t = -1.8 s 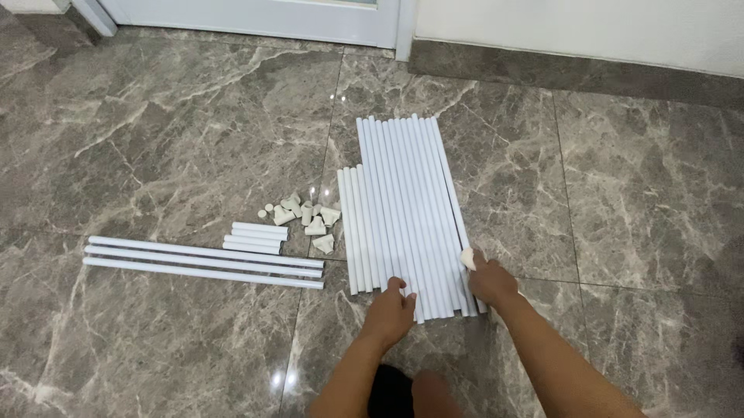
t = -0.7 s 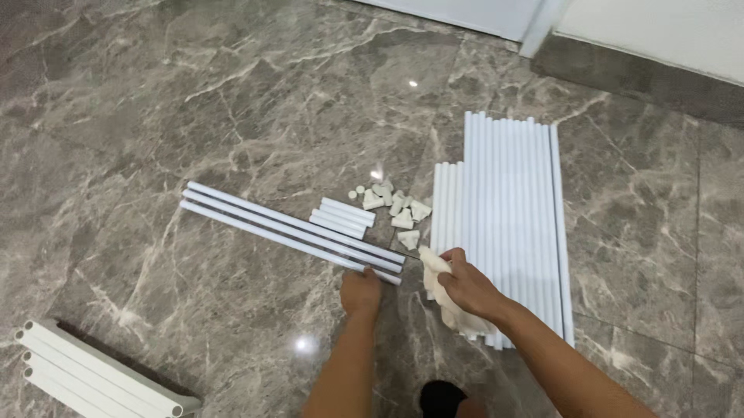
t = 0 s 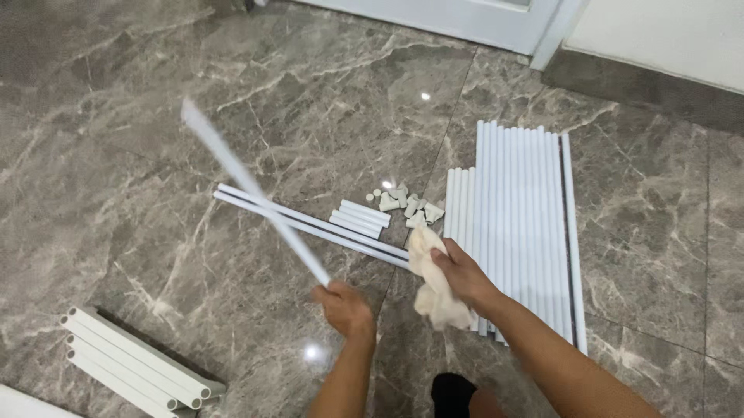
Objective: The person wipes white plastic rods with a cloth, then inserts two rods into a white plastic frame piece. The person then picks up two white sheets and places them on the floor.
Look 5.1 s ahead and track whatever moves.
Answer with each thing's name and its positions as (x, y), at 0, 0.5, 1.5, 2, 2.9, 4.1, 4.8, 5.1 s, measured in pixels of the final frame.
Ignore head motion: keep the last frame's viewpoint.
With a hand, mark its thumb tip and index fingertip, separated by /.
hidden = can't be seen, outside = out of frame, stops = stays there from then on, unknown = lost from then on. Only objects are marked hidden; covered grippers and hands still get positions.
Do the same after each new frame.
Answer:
white cloth: (434, 281) (557, 227) (597, 299) (599, 301) (583, 329) (547, 321) (529, 315) (524, 315)
long white rod: (262, 200) (581, 233) (636, 215) (617, 248) (580, 245) (541, 240) (520, 237) (512, 235)
left hand: (334, 285)/(335, 289) (447, 309)/(442, 307) (603, 338)/(569, 318) (504, 298)/(493, 286) (443, 279)/(429, 260) (412, 276)/(396, 256) (396, 273)/(379, 254) (388, 272)/(373, 254)
right hand: (436, 251)/(434, 247) (584, 199)/(562, 202) (586, 274)/(605, 268) (596, 312)/(601, 314) (569, 308)/(578, 280) (533, 299)/(540, 270) (513, 295)/(522, 267) (506, 292)/(515, 265)

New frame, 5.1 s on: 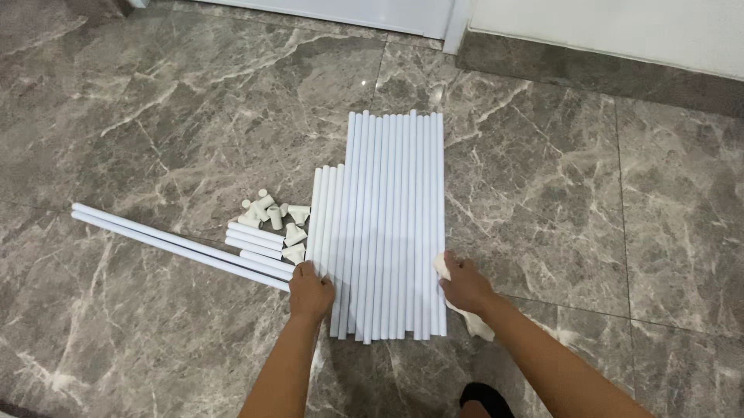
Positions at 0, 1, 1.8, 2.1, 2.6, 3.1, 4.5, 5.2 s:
white cloth: (463, 300) (383, 295) (581, 216) (547, 237) (479, 311) (467, 315) (373, 302) (504, 232)
long white rod: (183, 251) (154, 258) (528, 245) (546, 222) (465, 225) (453, 229) (443, 226) (443, 226)
long white rod: (183, 242) (183, 242) (183, 242) (183, 242) (183, 242) (183, 242) (192, 230) (554, 244)
left hand: (325, 280)/(308, 263) (244, 290)/(237, 303) (407, 330)/(395, 341) (429, 306)/(417, 307) (436, 301)/(429, 295) (425, 301)/(418, 292) (257, 300)/(233, 306) (411, 313)/(398, 321)
right hand: (444, 281)/(450, 251) (371, 276)/(380, 276) (623, 181)/(596, 181) (572, 213)/(548, 215) (472, 288)/(485, 282) (457, 285)/(467, 283) (357, 283)/(366, 273) (536, 198)/(527, 193)

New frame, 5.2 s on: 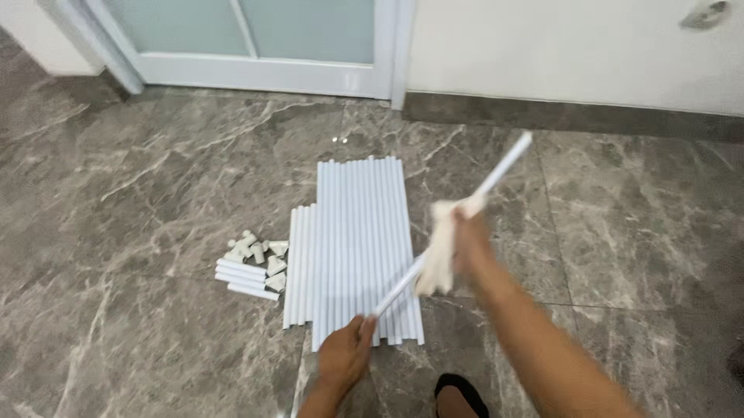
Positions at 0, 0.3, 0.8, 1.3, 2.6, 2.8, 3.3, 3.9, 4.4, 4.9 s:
white cloth: (443, 242) (515, 224) (434, 304) (441, 328) (430, 324) (425, 311) (425, 298) (408, 301) (394, 301) (374, 280)
long white rod: (448, 232) (462, 257) (429, 232) (423, 249) (406, 250) (405, 247) (362, 252) stops
bunch of short white rods: (244, 279) (244, 279) (244, 279) (244, 279) (244, 279) (244, 279) (233, 279) (213, 285) (198, 286) (185, 286)
pile of white plastic connectors: (259, 254) (259, 254) (259, 254) (259, 254) (259, 254) (259, 254) (259, 254) (229, 260) (217, 260) (196, 260)
left hand: (372, 318)/(365, 330) (369, 318)/(365, 333) (409, 316)/(408, 312) (392, 313)/(388, 304) (346, 331)/(341, 307) (323, 318)/(305, 296) (296, 302)/(260, 286) (276, 300)/(243, 289) (263, 301)/(231, 291) (264, 295)/(243, 276)
right hand: (460, 210)/(456, 208) (518, 190)/(509, 191) (429, 284)/(441, 276) (426, 297)/(435, 295) (416, 300)/(416, 275) (409, 286)/(416, 263) (410, 280)/(417, 247) (393, 283)/(398, 250) (378, 284)/(383, 250) (358, 265)/(364, 238)

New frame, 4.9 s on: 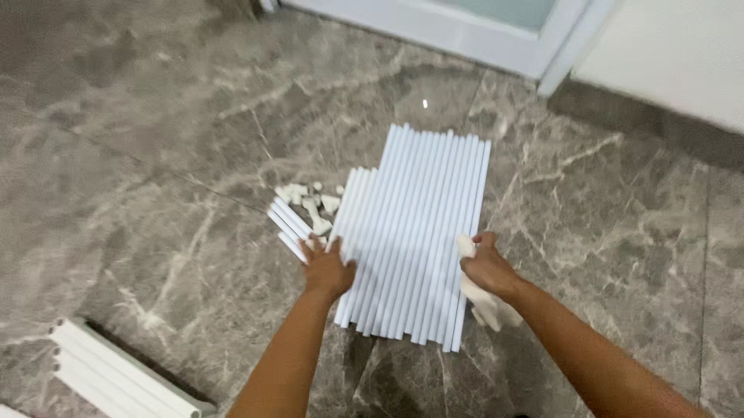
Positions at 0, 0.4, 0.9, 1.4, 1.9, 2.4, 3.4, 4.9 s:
white cloth: (480, 290) (361, 204) (252, 333) (88, 388) (221, 400) (211, 368) stops
white plastic frame piece: hidden outside outside outside outside outside (93, 358) (131, 239)
white plastic frame piece: hidden (89, 409) (89, 409) (89, 409) (89, 409) (89, 409) (122, 335) (192, 205)
pair of white plastic frame pieces: hidden (89, 402) (89, 402) (89, 402) (89, 402) (89, 402) (139, 308) (249, 295)
left hand: (354, 263)/(336, 238) (369, 266)/(383, 234) (253, 335)/(258, 310) outside outside outside (162, 378)/(160, 361) (217, 240)/(223, 227)
right hand: (461, 266)/(473, 237) (361, 169)/(370, 130) (217, 345)/(226, 271) (81, 373)/(116, 287) (217, 389)/(222, 344) (169, 406)/(171, 377) (178, 357)/(190, 333) (266, 317)/(262, 281)

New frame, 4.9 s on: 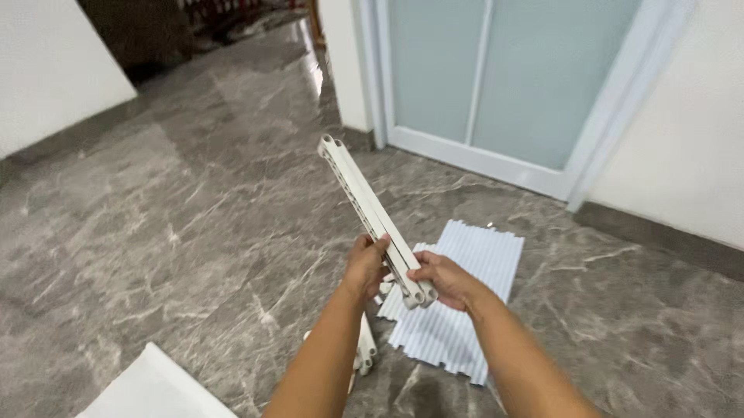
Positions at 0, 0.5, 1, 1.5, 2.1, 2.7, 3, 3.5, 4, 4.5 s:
long white rod: (505, 308) (505, 308) (505, 308) (505, 308) (505, 308) (505, 308) (505, 308) (505, 308) (511, 314) (522, 315)
white plastic frame piece: (365, 223) (495, 177) (587, 285) (587, 291) (584, 247) (470, 261) (464, 269) (467, 269) (467, 263) (472, 257)
white plastic frame piece: (382, 218) (570, 212) (690, 377) (690, 386) stops
left hand: (387, 238)/(385, 236) (512, 225)/(498, 213) (599, 315)/(586, 307) (595, 318)/(582, 311) (561, 261)/(540, 232) (469, 266)/(468, 276) (456, 271)/(465, 283) (459, 273)/(469, 284) (460, 268)/(470, 277) (463, 264)/(474, 270)
right hand: (409, 273)/(403, 263) (607, 264)/(597, 260) outside outside (634, 275)/(613, 255) (537, 276)/(538, 273) (507, 345)/(513, 347) (496, 348)/(509, 349) (503, 351)/(507, 350) (505, 350)/(521, 352)

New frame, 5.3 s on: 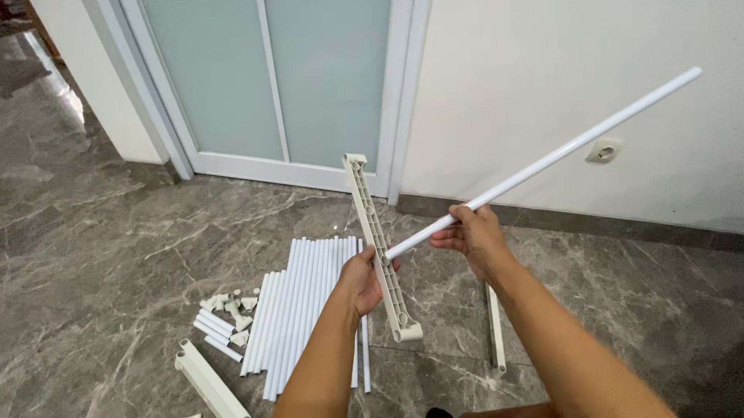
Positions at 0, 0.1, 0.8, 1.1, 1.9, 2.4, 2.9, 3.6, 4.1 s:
long white rod: (364, 316) (364, 316) (364, 316) (364, 316) (364, 316) (364, 316) (378, 315) (527, 166) (540, 151)
long white rod: (544, 163) (552, 166) (565, 138) (547, 140) (429, 191) (388, 217) (396, 209) (540, 143) (549, 182)
white plastic frame piece: (380, 247) (385, 251) (389, 254) (388, 259) (317, 298) (305, 333) (315, 323) (382, 276) (390, 277)
left hand: (371, 246)/(388, 250) (376, 246)/(394, 250) (380, 249)/(398, 254) (381, 252)/(398, 257) (328, 296)/(329, 296) (315, 327)/(317, 329) (318, 315)/(321, 319) (377, 252)/(391, 268) (387, 254)/(396, 264)
right hand: (456, 208)/(456, 211) (458, 209)/(458, 212) (449, 214)/(454, 214) (441, 220)/(446, 218) (370, 263)/(369, 263) (372, 355)/(377, 355) (371, 352)/(383, 353) (445, 205)/(446, 206) (445, 203)/(451, 199)

